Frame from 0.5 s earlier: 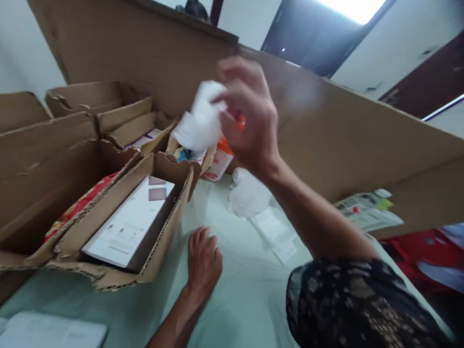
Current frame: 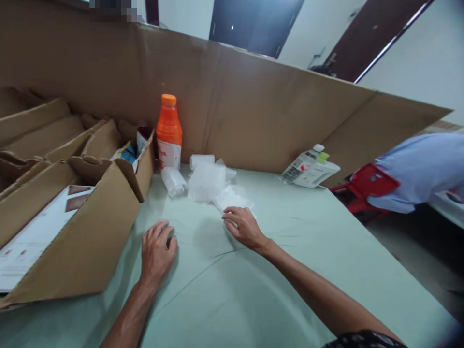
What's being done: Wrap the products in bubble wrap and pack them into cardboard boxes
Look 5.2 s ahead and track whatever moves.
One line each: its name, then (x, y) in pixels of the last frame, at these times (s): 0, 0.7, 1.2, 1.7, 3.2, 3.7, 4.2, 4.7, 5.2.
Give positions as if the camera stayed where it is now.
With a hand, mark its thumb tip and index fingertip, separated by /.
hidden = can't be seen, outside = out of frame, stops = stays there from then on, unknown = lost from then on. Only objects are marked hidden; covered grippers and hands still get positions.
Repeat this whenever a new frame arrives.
open cardboard box containing a white product box: (65, 232) (65, 232) hidden hidden (206, 206) (218, 214) (215, 208) stops
long bubble wrap sheet: (233, 200) (242, 190) (242, 190) (242, 190) (242, 190) (242, 190) (243, 193) (273, 253) (251, 326)
left hand: (170, 235)/(174, 229) (123, 248)/(110, 223) unknown
right hand: (224, 219)/(219, 218) (223, 209)/(217, 204) (235, 230)/(228, 225) (246, 280)/(243, 240) (294, 235)/(289, 230) (246, 231)/(242, 210) (259, 209)/(250, 199) (296, 253)/(288, 253) (260, 339)/(253, 326)

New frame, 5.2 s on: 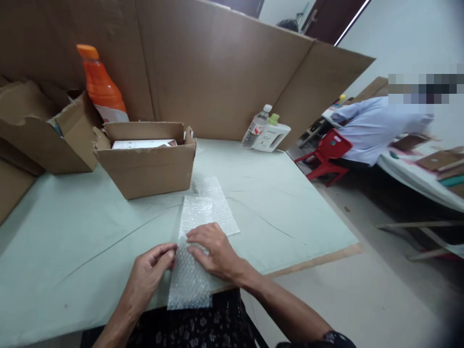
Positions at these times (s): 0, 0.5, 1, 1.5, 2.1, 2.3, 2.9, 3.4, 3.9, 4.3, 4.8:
long bubble wrap sheet: (193, 251) (194, 251) (181, 259) (184, 263) (180, 256) (182, 252) (177, 233) (172, 238) (166, 245) (167, 249) (163, 266)
bubble wrap sheet: (220, 205) (220, 205) (211, 199) (186, 218) hidden hidden hidden hidden hidden hidden hidden
left hand: (177, 249)/(177, 246) (181, 258)/(184, 259) (170, 262)/(174, 258) (167, 264)/(169, 251) (162, 269)/(170, 258) (169, 275)/(183, 263) (165, 254)/(158, 231) (170, 274)/(174, 255) (166, 277)/(167, 259) (159, 254)/(156, 242) (164, 265)/(149, 244)
right hand: (186, 250)/(183, 245) (189, 233)/(182, 231) (221, 226)/(212, 220) (187, 248)/(181, 241) (200, 266)/(188, 253) (209, 328)/(188, 291) (191, 239)/(188, 223) (193, 258)/(184, 254) (186, 268)/(178, 263) (178, 271)/(171, 257) (178, 265)/(173, 257)

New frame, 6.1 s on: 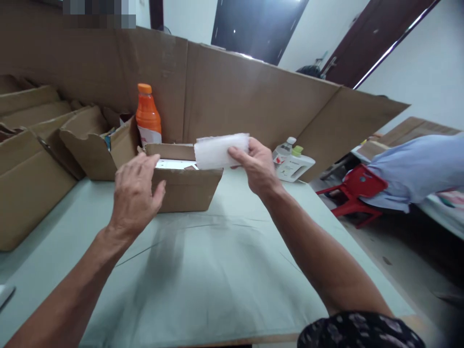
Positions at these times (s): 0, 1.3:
left hand: (163, 184)/(164, 161) (158, 190)/(162, 176)
right hand: (228, 152)/(228, 150) (211, 165)/(209, 166)

